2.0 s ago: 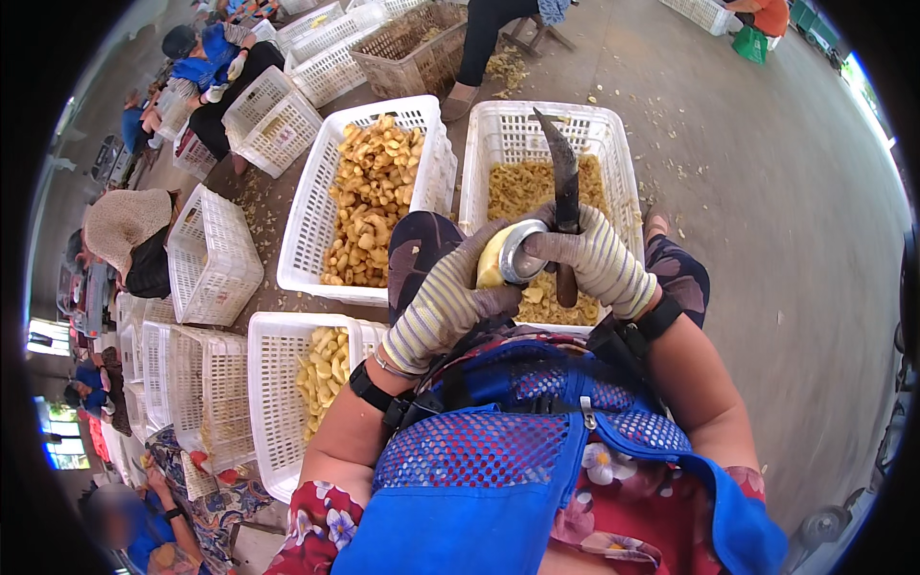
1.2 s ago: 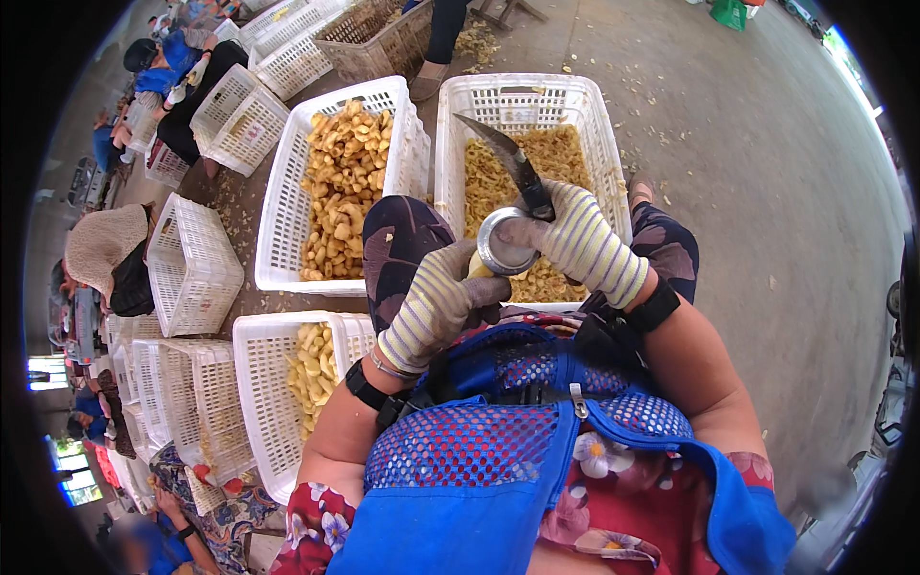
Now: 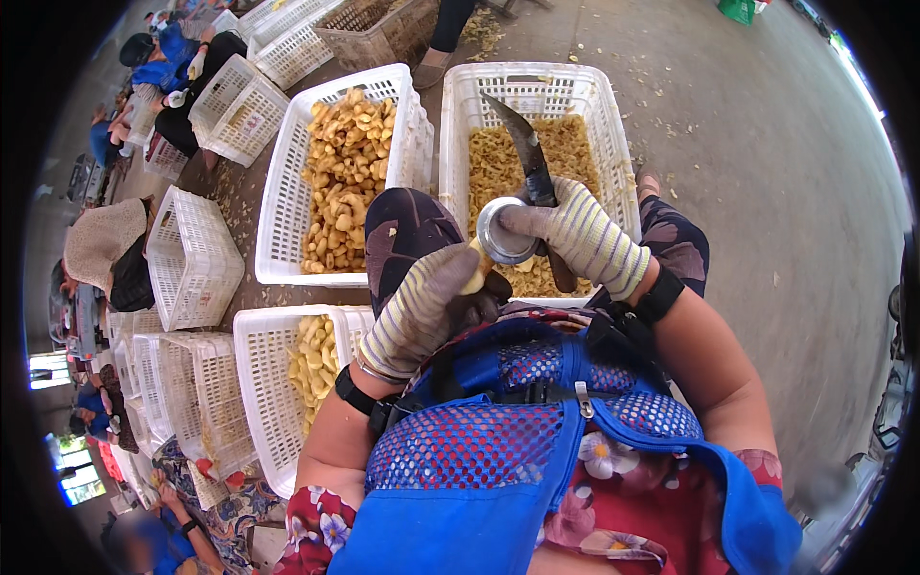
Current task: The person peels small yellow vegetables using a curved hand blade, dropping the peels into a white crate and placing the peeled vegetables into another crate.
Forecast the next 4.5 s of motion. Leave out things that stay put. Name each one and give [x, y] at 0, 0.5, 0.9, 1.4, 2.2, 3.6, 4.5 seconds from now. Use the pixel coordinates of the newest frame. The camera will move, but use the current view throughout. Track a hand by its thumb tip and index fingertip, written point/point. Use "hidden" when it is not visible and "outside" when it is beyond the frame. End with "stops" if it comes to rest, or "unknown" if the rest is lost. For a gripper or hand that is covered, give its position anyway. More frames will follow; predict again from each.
curved knife with wooden handle: [535, 172] [519, 166] [501, 187] [524, 156] [504, 187] [485, 208] [510, 173]
round metal scraper: [507, 230] [492, 230] [491, 252] [517, 219] [500, 252] [475, 258] [486, 234]
long yellow ginger piece: [476, 267] [476, 282] [467, 248] [475, 247] [470, 240] [460, 240] [464, 273]
left hand: [484, 260]/[509, 267] [475, 244]/[506, 263] [449, 228]/[494, 240] [464, 228]/[499, 241] [451, 226]/[485, 224] [451, 229]/[490, 253] [465, 236]/[496, 265]
right hand: [511, 219]/[520, 211] [495, 236]/[503, 219] [495, 264]/[500, 231] [523, 202]/[527, 172] [499, 247]/[508, 210] [482, 253]/[489, 220] [495, 223]/[499, 203]

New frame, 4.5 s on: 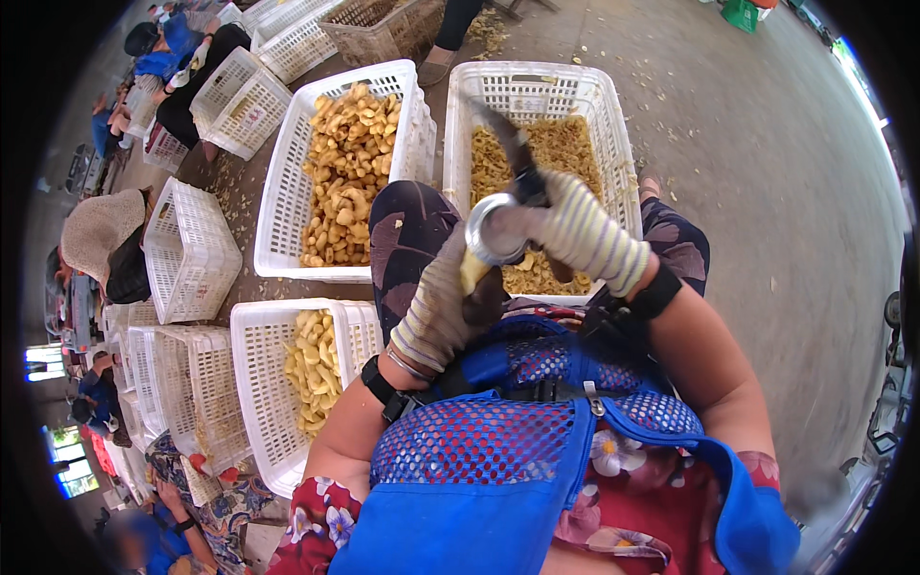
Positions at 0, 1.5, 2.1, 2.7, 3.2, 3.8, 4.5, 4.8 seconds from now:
curved knife with wooden handle: [523, 168] [519, 173] [588, 126] [557, 164] [515, 187] [530, 165] [565, 177] [495, 231]
round metal scraper: [497, 229] [499, 228] [556, 175] [528, 220] [511, 235] [522, 219] [548, 197] hidden
long yellow ginger piece: [473, 267] [469, 254] [482, 247] [485, 254] [474, 257] [474, 252] [463, 242] [482, 222]
left hand: [475, 230]/[505, 260] [471, 241]/[493, 259] [470, 237]/[499, 261] [524, 279]/[521, 262] [518, 270]/[517, 264] [505, 272]/[505, 260] [498, 259]/[495, 242] [509, 239]/[501, 226]
right hand: [508, 217]/[511, 198] [504, 227]/[515, 193] [565, 167]/[578, 149] [540, 219]/[553, 184] [519, 227]/[528, 195] [533, 204]/[543, 179] [563, 196]/[569, 179] [544, 226]/[545, 219]

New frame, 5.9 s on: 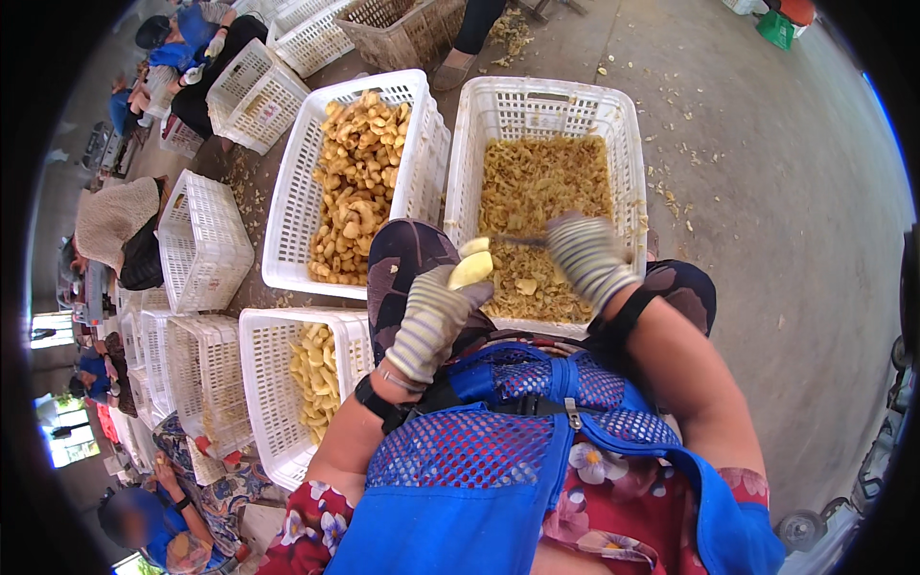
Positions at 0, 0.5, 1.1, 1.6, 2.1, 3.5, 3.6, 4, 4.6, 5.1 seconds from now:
curved knife with wooden handle: [525, 240] [484, 294] [562, 215] [619, 188] [618, 167] [715, 204] [717, 207] [697, 190] [659, 189] [617, 225]
round metal scraper: hidden hidden hidden [621, 223] [606, 207] [661, 232] [659, 236] [656, 212] [619, 222] [568, 267]
long yellow ginger piece: [471, 267] [454, 281] [416, 315] [320, 346] hidden hidden hidden hidden hidden hidden
stubby yellow ginger piece: [526, 286] [526, 286] [526, 286] [526, 286] [526, 286] [526, 286] [525, 284] [557, 243] [595, 217] [531, 287]
left hand: [497, 285]/[487, 275] [483, 303]/[483, 283] [440, 344]/[431, 350] [343, 348]/[338, 341] [288, 367]/[291, 375] [529, 310]/[503, 294] [530, 307]/[505, 299] [560, 254]/[548, 255] [569, 256]/[572, 206] [535, 330]/[544, 247]
right hand: [573, 234]/[574, 228] [536, 295]/[536, 281] [608, 224]/[612, 218] [627, 212]/[635, 199] [615, 200]/[626, 184] [672, 236]/[676, 228] [673, 238]/[677, 231] [666, 210]/[668, 209] [637, 218]/[625, 214] [587, 273]/[577, 271]

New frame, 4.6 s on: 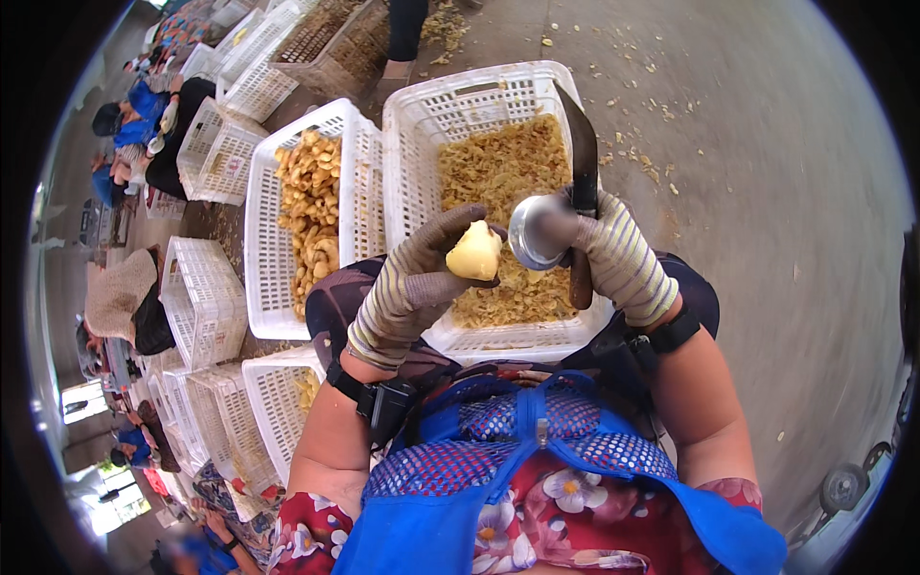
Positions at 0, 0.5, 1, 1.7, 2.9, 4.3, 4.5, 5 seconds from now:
curved knife with wooden handle: [584, 180] [520, 246] [452, 313] [358, 381] [400, 355] [386, 362] [388, 359] [379, 369]
round metal scraper: [539, 233] [474, 304] [423, 362] [346, 424] [422, 340] [409, 346] [411, 344] [402, 350]
stubby yellow ginger piece: [474, 252] [394, 357] [361, 403] [314, 393] [322, 414] [318, 412] [324, 404] [321, 421]
left hand: [475, 291]/[488, 223] [440, 382]/[448, 285] [448, 398]/[380, 313] [379, 396]/[326, 329] [393, 427]/[395, 372] [396, 411]/[387, 376] [398, 398]/[389, 372] [396, 411]/[386, 385]
right hand: [554, 225]/[551, 218] [490, 311]/[492, 303] [432, 361]/[427, 344] [352, 430]/[348, 398] [454, 364]/[448, 342] [438, 368]/[440, 349] [436, 366]/[439, 345] [427, 373]/[426, 344]

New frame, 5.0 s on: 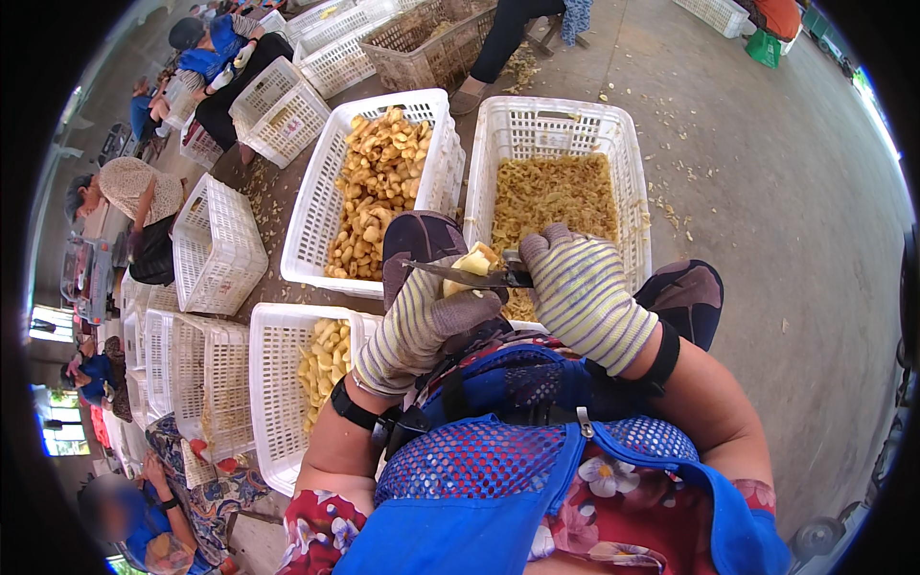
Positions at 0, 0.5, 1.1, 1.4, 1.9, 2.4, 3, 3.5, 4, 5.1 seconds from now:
curved knife with wooden handle: [482, 279] [486, 272] [501, 246] [542, 225] [574, 194] [635, 156] [567, 204] [579, 212] [582, 218] [583, 207]
round metal scraper: [513, 262] [514, 260] [518, 283] [537, 270] [521, 265] [579, 201] [524, 267] [536, 249] [542, 256] [545, 277]
stubby yellow ginger piece: [469, 269] [470, 267] [476, 261] [460, 260] [470, 272] [466, 291] [493, 300] [497, 259] [501, 263] [500, 292]
left hand: [512, 304]/[503, 281] [516, 309]/[513, 289] [522, 285]/[519, 277] [502, 290]/[495, 267] [491, 300]/[508, 289] [479, 326]/[507, 310] [532, 332]/[522, 299] [540, 307]/[515, 245] [541, 313]/[522, 241] [527, 324]/[519, 278]
right hand: [533, 285]/[537, 260] [536, 277]/[539, 262] [527, 286]/[534, 269] [546, 269]/[555, 243] [531, 266]/[538, 243] [590, 196]/[602, 182] [542, 265]/[538, 246] [557, 242]/[533, 241] [564, 257]/[529, 258] [557, 275]/[558, 244]

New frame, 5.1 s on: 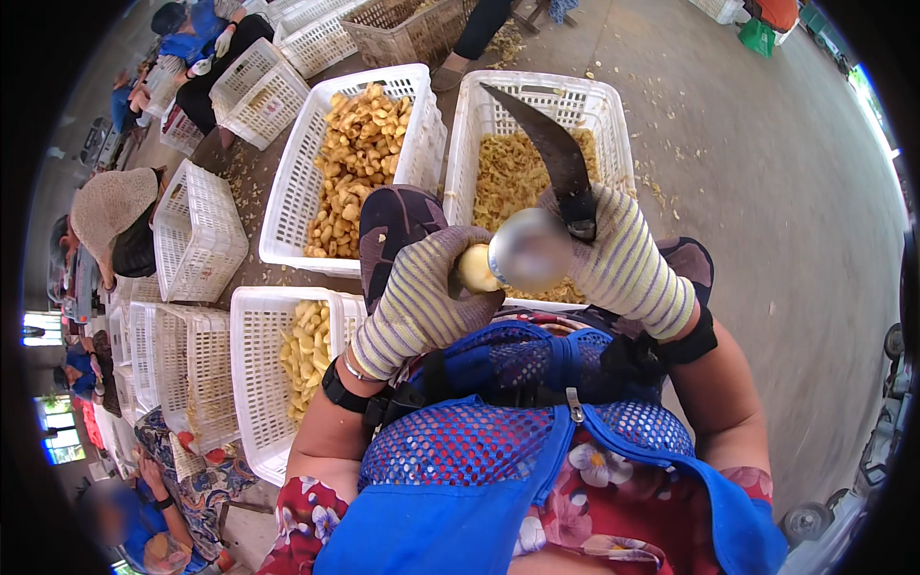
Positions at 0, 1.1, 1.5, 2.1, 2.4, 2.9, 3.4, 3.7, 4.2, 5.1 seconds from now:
curved knife with wooden handle: [566, 175] [620, 157] [525, 232] [606, 170] [534, 219] [578, 205] [624, 161] [581, 179] [596, 167] [592, 188]
round metal scraper: [526, 250] [590, 201] [519, 286] [557, 237] [516, 283] [532, 276] [561, 217] [528, 248] [525, 241] [516, 265]
stubby yellow ginger piece: [479, 267] [502, 314] [487, 305] [478, 304] [479, 303] [478, 299] [477, 294] [479, 257] [476, 216] [470, 216]
left hand: [508, 301]/[499, 252] [515, 346]/[519, 311] [511, 334]/[508, 300] [500, 334]/[503, 294] [504, 338]/[508, 293] [499, 336]/[509, 287] [500, 334]/[510, 272] [505, 301]/[499, 223] [497, 256]/[485, 171] [514, 263]/[494, 177]
right hand: [539, 248]/[539, 215] [592, 200]/[606, 184] [527, 287]/[533, 241] [567, 234]/[580, 207] [519, 287]/[528, 246] [539, 282]/[550, 246] [574, 209]/[580, 198] [542, 253]/[535, 244] [551, 232]/[540, 221] [532, 261]/[520, 226]

